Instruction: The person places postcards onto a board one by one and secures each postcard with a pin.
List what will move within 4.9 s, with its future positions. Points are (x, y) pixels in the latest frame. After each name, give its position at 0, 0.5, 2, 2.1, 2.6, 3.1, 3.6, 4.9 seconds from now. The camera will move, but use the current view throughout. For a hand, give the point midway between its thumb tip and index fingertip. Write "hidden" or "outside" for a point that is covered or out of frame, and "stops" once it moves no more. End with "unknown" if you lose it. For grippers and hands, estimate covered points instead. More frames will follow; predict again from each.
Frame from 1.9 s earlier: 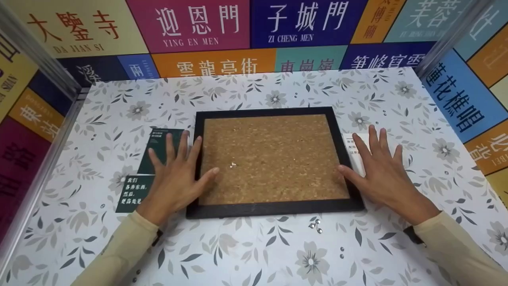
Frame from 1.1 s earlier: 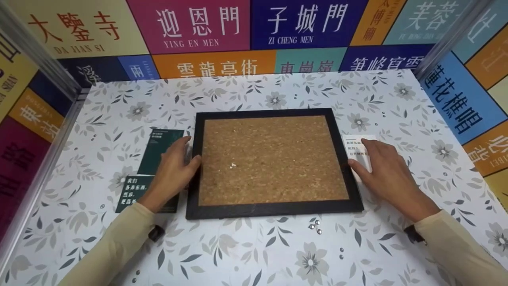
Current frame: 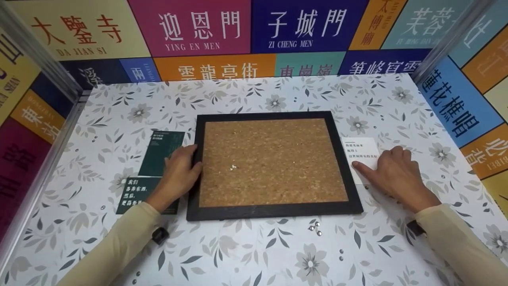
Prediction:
white postcard with black text: (363, 160) (364, 160) (372, 156) (373, 156) (375, 156) (374, 146) (355, 143) (325, 140)
right hand: (373, 165) (373, 166) (387, 151) (390, 150) (395, 148) (391, 143) (373, 140) (344, 138)

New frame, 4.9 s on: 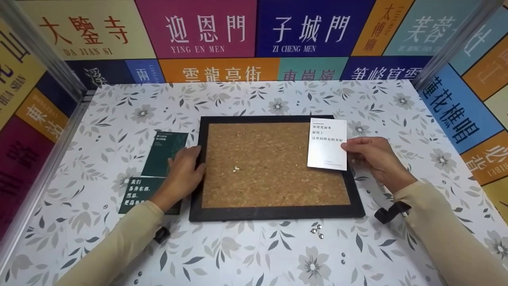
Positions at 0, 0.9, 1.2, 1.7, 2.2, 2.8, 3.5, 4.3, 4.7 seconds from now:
white postcard with black text: (328, 144) (309, 142) (302, 143) (293, 141) (282, 140) (271, 141) (263, 140) (253, 142) (248, 142)
right hand: (346, 141) (328, 138) (321, 139) (310, 138) (300, 136) (288, 137) (280, 136) (271, 137) (267, 137)

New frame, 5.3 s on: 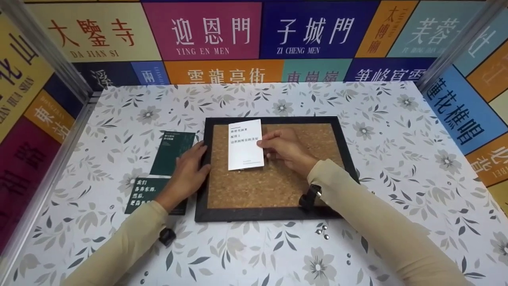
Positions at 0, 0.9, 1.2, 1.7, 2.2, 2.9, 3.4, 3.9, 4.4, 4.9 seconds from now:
white postcard with black text: (245, 145) (234, 146) stops
right hand: (263, 140) (252, 141) (250, 141) (251, 143) (251, 147) (252, 148) (252, 146) (263, 147) (274, 148) (282, 150)

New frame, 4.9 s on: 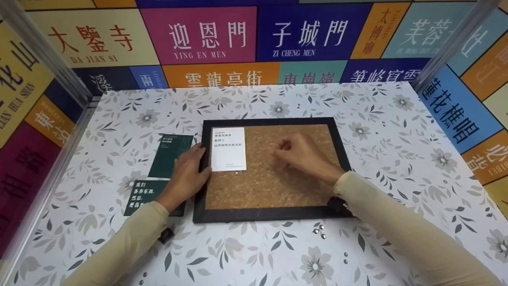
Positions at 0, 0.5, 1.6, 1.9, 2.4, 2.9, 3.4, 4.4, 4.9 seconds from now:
left hand: (212, 153) (213, 153) (221, 156) stops
right hand: (279, 151) (289, 155) (302, 174) (306, 182) (310, 200) (312, 217) (318, 230) (321, 232) (320, 228)

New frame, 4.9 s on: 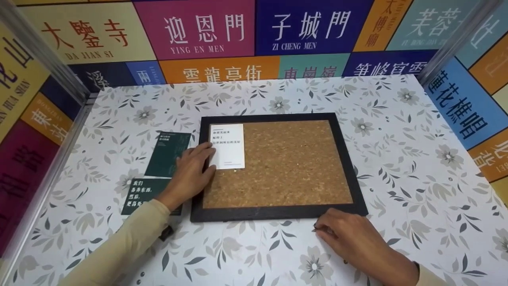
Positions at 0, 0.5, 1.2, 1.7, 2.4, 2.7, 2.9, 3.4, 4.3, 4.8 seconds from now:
silver thumbtack: (315, 230) hidden hidden hidden hidden hidden hidden hidden (294, 176) (292, 168)
right hand: (320, 227) (318, 234) (314, 230) (318, 232) (312, 227) (312, 218) (310, 211) (304, 199) (298, 176) (298, 167)

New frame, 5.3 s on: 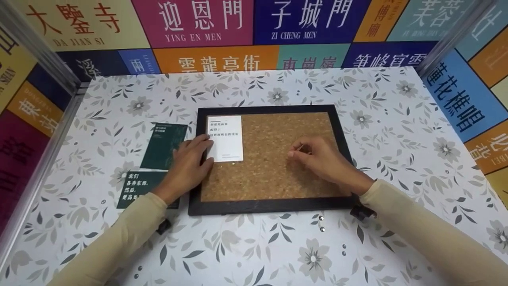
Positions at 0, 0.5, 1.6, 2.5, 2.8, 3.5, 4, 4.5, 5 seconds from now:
silver thumbtack: (289, 153) (285, 148) (282, 136) (273, 133) (271, 132) (265, 130) (264, 128) (261, 126) (256, 124)
right hand: (294, 152) (291, 147) (287, 134) (278, 131) (275, 130) (270, 128) (269, 126) (267, 123) (262, 121)

